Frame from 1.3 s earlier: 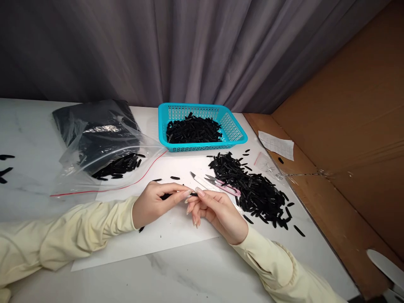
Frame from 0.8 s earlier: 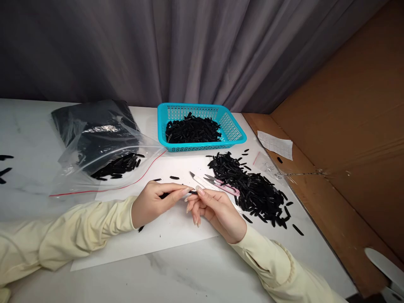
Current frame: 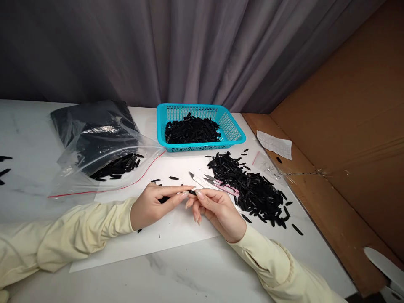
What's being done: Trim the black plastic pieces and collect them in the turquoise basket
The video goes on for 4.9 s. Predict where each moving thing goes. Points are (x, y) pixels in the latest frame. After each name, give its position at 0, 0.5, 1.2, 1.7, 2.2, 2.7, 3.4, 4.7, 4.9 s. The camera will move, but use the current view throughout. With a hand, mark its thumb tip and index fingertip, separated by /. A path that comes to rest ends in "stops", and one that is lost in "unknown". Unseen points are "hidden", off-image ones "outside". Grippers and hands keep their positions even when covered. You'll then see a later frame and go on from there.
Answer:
handful of black plastic pieces: (163, 199) (163, 199) (163, 200) (162, 200) (163, 200) (161, 191) (162, 198) (169, 198) (169, 198)
left hand: (183, 194)/(195, 189) (184, 194)/(194, 191) (183, 195)/(194, 188) (182, 195)/(195, 186) (180, 194)/(193, 191) (173, 165)/(188, 170) (171, 164)/(179, 190) (186, 197)/(196, 190) (186, 196)/(196, 192)
right hand: (197, 192)/(190, 200) (199, 186)/(188, 201) (196, 193)/(189, 198) (196, 197)/(191, 191) (194, 199)/(192, 190) (205, 127)/(200, 119) (167, 185)/(170, 188) (194, 197)/(195, 182) (194, 199)/(199, 183)

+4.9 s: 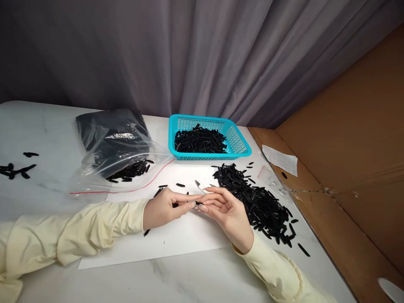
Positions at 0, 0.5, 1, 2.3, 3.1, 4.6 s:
handful of black plastic pieces: (175, 205) hidden hidden hidden (169, 199) (174, 207)
left hand: (193, 204)/(201, 200) (195, 197)/(198, 208) (195, 197)/(198, 203) (196, 201)/(200, 199) (182, 169)/(186, 194) (195, 208)/(202, 204)
right hand: (201, 207)/(206, 192) (208, 201)/(212, 192) (207, 200)/(212, 193) (204, 195)/(195, 211) (175, 191)/(171, 193) (205, 201)/(201, 210)

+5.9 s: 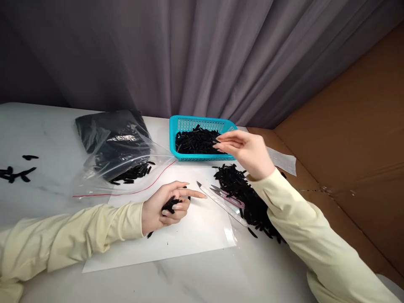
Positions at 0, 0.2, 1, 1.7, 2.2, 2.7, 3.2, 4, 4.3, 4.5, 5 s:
handful of black plastic pieces: (170, 205) (171, 204) (177, 209) (169, 214) (180, 201) (175, 178) (157, 192) (112, 227) (133, 241) (137, 238) (118, 240)
black plastic piece: hidden hidden hidden hidden hidden hidden hidden (124, 207) (124, 207) (124, 207) (145, 202)
left hand: (189, 185)/(203, 198) (187, 189)/(193, 196) (180, 196)/(188, 200) (183, 235)/(182, 190) (188, 204)/(187, 198) (184, 173)/(185, 169) unknown
right hand: (219, 148)/(220, 143) (201, 164)/(197, 160) (180, 206)/(176, 182) (190, 212)/(190, 196) (201, 204)/(203, 195) (180, 196)/(178, 176) (159, 203)/(145, 187) (165, 204)/(160, 205) (129, 233)/(128, 232) (134, 217)/(133, 216) (154, 202)/(155, 206)

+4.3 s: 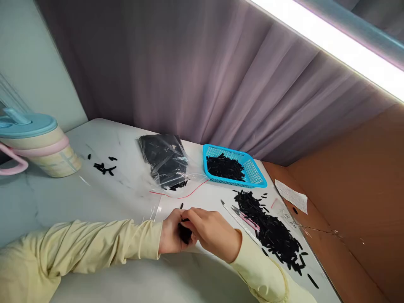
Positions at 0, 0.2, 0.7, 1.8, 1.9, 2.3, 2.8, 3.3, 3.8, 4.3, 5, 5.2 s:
handful of black plastic pieces: (184, 231) (187, 230) (180, 227) (205, 204) stops
black plastic piece: (182, 205) (182, 205) (192, 206) (224, 205) (224, 204) (223, 203) (224, 204) (224, 204) (223, 204) hidden hidden hidden
left hand: (194, 217)/(191, 217) (197, 220)/(193, 222) (199, 218)/(192, 227) (215, 205)/(223, 203) (215, 206)/(223, 203) (215, 206)/(223, 201) (214, 205)/(224, 203) (216, 205)/(225, 203) (216, 205)/(224, 202) (216, 207)/(220, 195) (218, 207)/(222, 197) (219, 206)/(222, 203)
right hand: (188, 223)/(187, 223) (188, 214)/(186, 214) (196, 207)/(196, 210) (227, 207)/(224, 205) (227, 207)/(224, 206) (226, 206)/(222, 206) (228, 204)/(223, 206) (228, 205)/(224, 204) (227, 207)/(223, 203) (237, 176)/(238, 171) (218, 196)/(220, 200) (226, 195)/(226, 199)

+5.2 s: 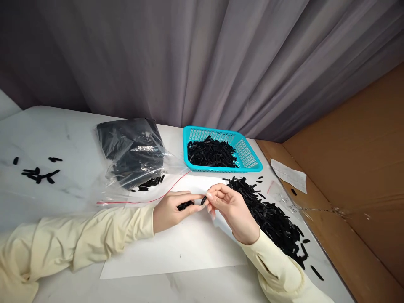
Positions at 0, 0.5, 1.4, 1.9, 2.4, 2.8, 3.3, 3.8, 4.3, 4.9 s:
left hand: (200, 207)/(205, 201) (198, 201)/(204, 198) (195, 197)/(201, 198) (196, 199)/(203, 197) (197, 199)/(204, 194) (196, 200)/(202, 183) (195, 208)/(202, 184) (200, 214)/(207, 210) (201, 212)/(211, 209) (198, 206)/(204, 205)
right hand: (207, 193)/(209, 197) (208, 197)/(208, 198) (208, 198)/(207, 196) (208, 197)/(207, 198) (209, 199)/(208, 197) (227, 159)/(225, 151) (198, 204)/(197, 212) (208, 214)/(207, 224) (215, 209)/(211, 222) (198, 223)/(202, 211)

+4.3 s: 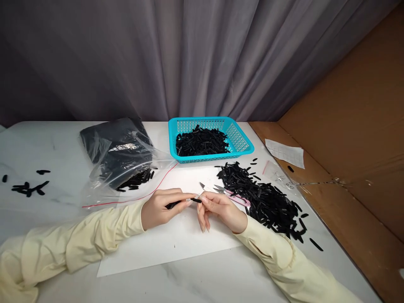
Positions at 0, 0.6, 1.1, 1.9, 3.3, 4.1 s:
handful of black plastic pieces: (172, 205) (173, 201) (172, 207) (171, 211) (172, 208) (171, 193)
left hand: (188, 201)/(199, 197) (187, 196)/(194, 194) (188, 201)/(197, 195) (186, 204)/(197, 200) (184, 202)/(198, 195) (183, 191)/(191, 188)
right hand: (201, 197)/(200, 210) (189, 213)/(194, 200) (200, 203)/(200, 202) (201, 195)/(203, 194) (196, 208)/(199, 192) (166, 218)/(171, 223)

